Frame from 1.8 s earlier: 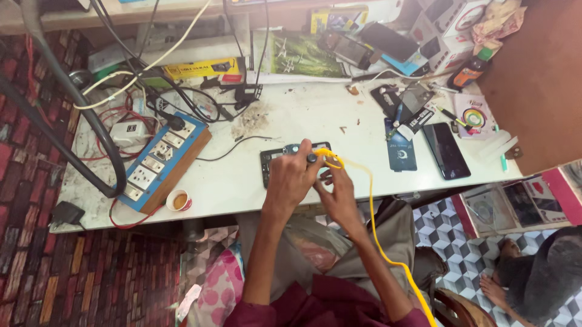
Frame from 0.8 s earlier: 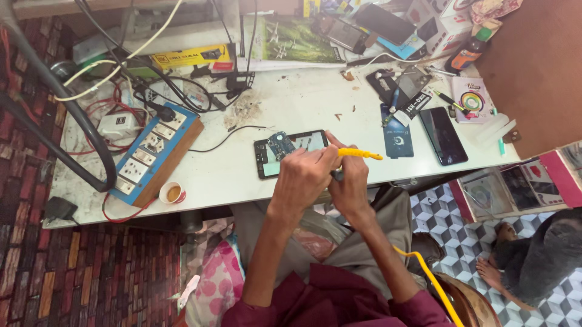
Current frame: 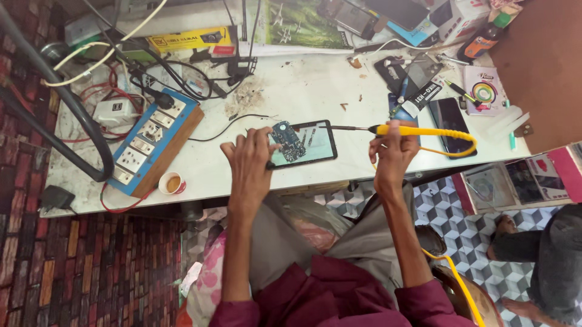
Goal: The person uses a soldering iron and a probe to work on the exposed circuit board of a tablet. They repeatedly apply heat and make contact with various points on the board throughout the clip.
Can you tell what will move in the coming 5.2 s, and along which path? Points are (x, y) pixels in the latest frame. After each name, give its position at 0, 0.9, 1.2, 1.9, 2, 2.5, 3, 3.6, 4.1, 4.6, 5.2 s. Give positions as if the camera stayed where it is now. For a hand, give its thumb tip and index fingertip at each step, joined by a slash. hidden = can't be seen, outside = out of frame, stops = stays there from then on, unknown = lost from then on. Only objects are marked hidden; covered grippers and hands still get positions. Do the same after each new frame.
yellow soldering iron: (386, 131) (372, 128) (377, 131) (376, 130) (375, 130) (373, 130) (372, 130) (373, 130) (375, 130) (376, 131) (372, 133)
black-handled probe screwdriver: (270, 165) (256, 131) (261, 140) (278, 152) (277, 151) (274, 146) (252, 131) (259, 141) (265, 139) (249, 142) (246, 143)
left hand: (273, 150)/(269, 128) (269, 126)/(264, 131) (269, 138)/(259, 139) (283, 162)/(277, 153) (294, 169)/(282, 158) (281, 139)/(283, 130) (257, 127)/(258, 123) (260, 133)/(267, 134) (265, 131)/(272, 134) (245, 133)/(257, 136) (243, 135)/(252, 136)
right hand: (396, 123)/(390, 127) (385, 117)/(373, 118) (390, 118)/(377, 122) (389, 119)/(377, 122) (388, 119)/(377, 122) (386, 117)/(373, 121) (385, 115)/(371, 119) (386, 116)/(373, 121) stops

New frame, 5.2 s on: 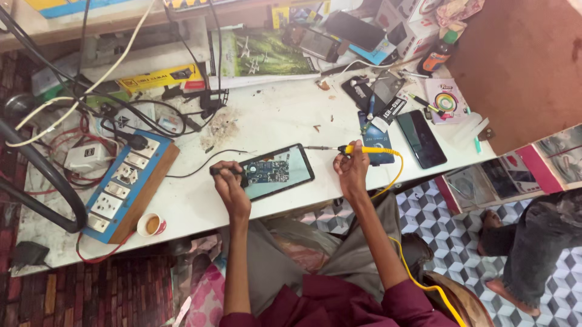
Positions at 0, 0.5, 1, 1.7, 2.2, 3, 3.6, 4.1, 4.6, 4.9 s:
yellow soldering iron: (349, 149) (348, 149) (345, 149) (346, 153) (349, 150) (337, 156) (338, 157) (340, 156) stops
black-handled probe screwdriver: (226, 172) (258, 214) (255, 227) (251, 241) (273, 243) (231, 173) (234, 174) (236, 177) stops
left hand: (222, 164)/(232, 164) (273, 216)/(271, 227) (293, 228)/(296, 210) (261, 244)/(262, 249) (278, 249)/(280, 252) (228, 166)/(240, 163) (232, 168)/(242, 168) (236, 172)/(246, 174) stops
right hand: (362, 135)/(350, 141) (358, 136)/(347, 142) (353, 137)/(343, 143) (356, 142)/(346, 149) (360, 139)/(347, 144) (329, 145)/(329, 151) (333, 146)/(332, 151) (340, 144)/(338, 149) (346, 146)/(344, 153) (343, 148)/(341, 155)

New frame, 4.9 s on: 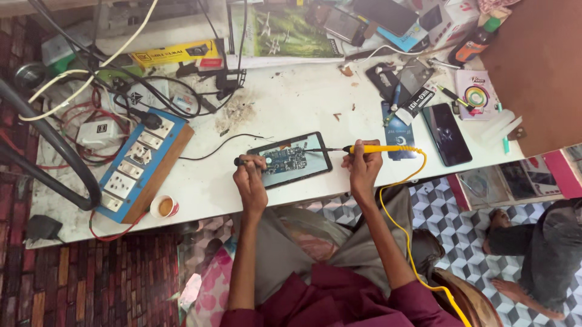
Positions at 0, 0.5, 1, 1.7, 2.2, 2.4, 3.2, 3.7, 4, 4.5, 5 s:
yellow soldering iron: (358, 149) (358, 149) (358, 148) (363, 146) (353, 153) (358, 149) (368, 150) (374, 147) (355, 158) stops
left hand: (249, 159)/(259, 163) (244, 157)/(255, 161) (244, 155)/(256, 160) (241, 161)/(252, 163) (246, 165)/(256, 168) (245, 164)/(255, 166) (247, 158)/(258, 162) (253, 162)/(265, 162) (256, 164)/(267, 163) (259, 167)/(269, 166) (256, 163)/(266, 163)
right hand: (360, 138)/(357, 145) (360, 138)/(357, 145) (361, 137)/(357, 143) (355, 141)/(359, 139) (345, 144)/(348, 144) (349, 141)/(352, 139) (374, 143)/(365, 143) (381, 142)/(372, 138) (352, 147)/(351, 153) (352, 156)/(356, 159) (349, 155)/(355, 159)

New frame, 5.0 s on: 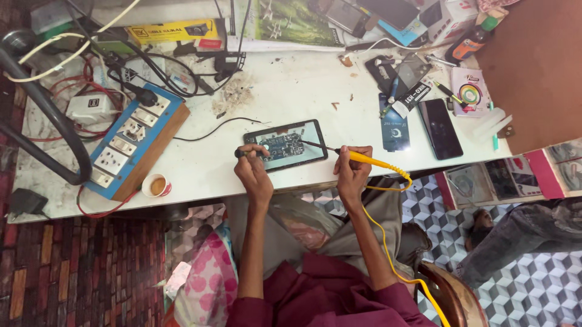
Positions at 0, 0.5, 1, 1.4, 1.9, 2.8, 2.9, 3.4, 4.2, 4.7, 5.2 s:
black-handled probe screwdriver: (249, 153) (249, 151) (246, 151) (246, 151) (245, 151) (246, 152) (246, 151) (246, 151) (243, 151) (244, 151) (238, 147)
left hand: (251, 150)/(261, 151) (252, 148)/(261, 150) (249, 148)/(258, 149) (248, 147)/(257, 146) (246, 147)/(256, 146) (248, 148)/(258, 148) (248, 148)/(258, 148) (247, 148)/(258, 148) (245, 148)/(256, 149) (245, 146)/(255, 147) (240, 144)/(253, 144)

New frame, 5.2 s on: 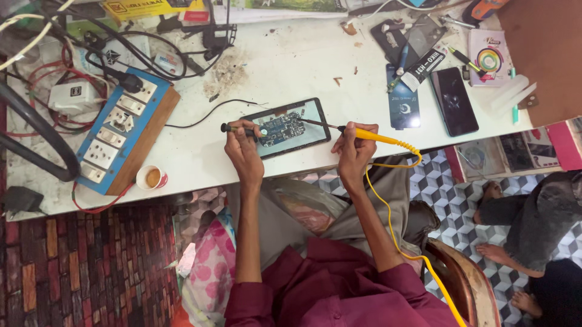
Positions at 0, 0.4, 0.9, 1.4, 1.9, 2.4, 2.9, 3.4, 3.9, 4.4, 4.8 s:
yellow soldering iron: (355, 132) (353, 132) (352, 123) (361, 114) stops
black-handled probe screwdriver: (236, 130) (237, 131) (233, 129) (236, 131) (235, 132) (233, 133) (235, 133) (235, 134) (245, 123) stops
left hand: (238, 127)/(251, 125) (237, 125)/(250, 126) (234, 126)/(246, 126) (237, 128)/(247, 129) (236, 130)/(246, 131) (235, 131)/(245, 132) (238, 131)/(249, 133) (237, 130)/(249, 131) (245, 120)/(256, 122) (252, 120)/(262, 122) (252, 118)/(263, 119)
right hand: (351, 125)/(352, 129) (348, 123)/(352, 129) (344, 113)/(347, 122) (361, 103)/(364, 113) (356, 106)/(357, 115) (355, 109)/(360, 118) (360, 109)/(363, 120) (357, 109)/(362, 119) (355, 109)/(359, 120) (361, 108)/(363, 118) (361, 108)/(362, 118)

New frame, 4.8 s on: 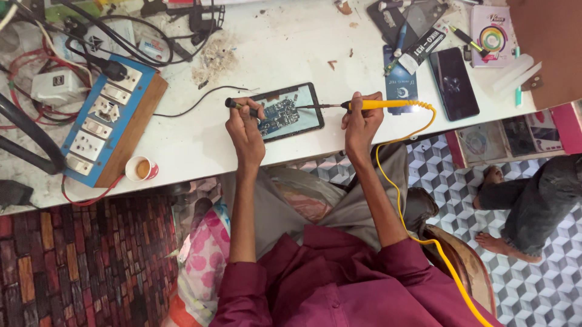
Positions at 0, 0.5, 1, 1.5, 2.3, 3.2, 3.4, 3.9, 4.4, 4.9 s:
yellow soldering iron: (359, 104) (360, 105) (358, 106) (359, 105) (359, 103) (352, 111) (347, 101) (355, 99) (366, 108) (364, 109)
right hand: (358, 93)/(359, 104) (357, 93)/(360, 103) (353, 94)/(357, 105) (356, 94)/(358, 104) (356, 92)/(358, 103) (341, 98)/(348, 110) (333, 89)/(344, 103) (350, 88)/(355, 101) (366, 96)/(365, 108) (365, 96)/(364, 109)

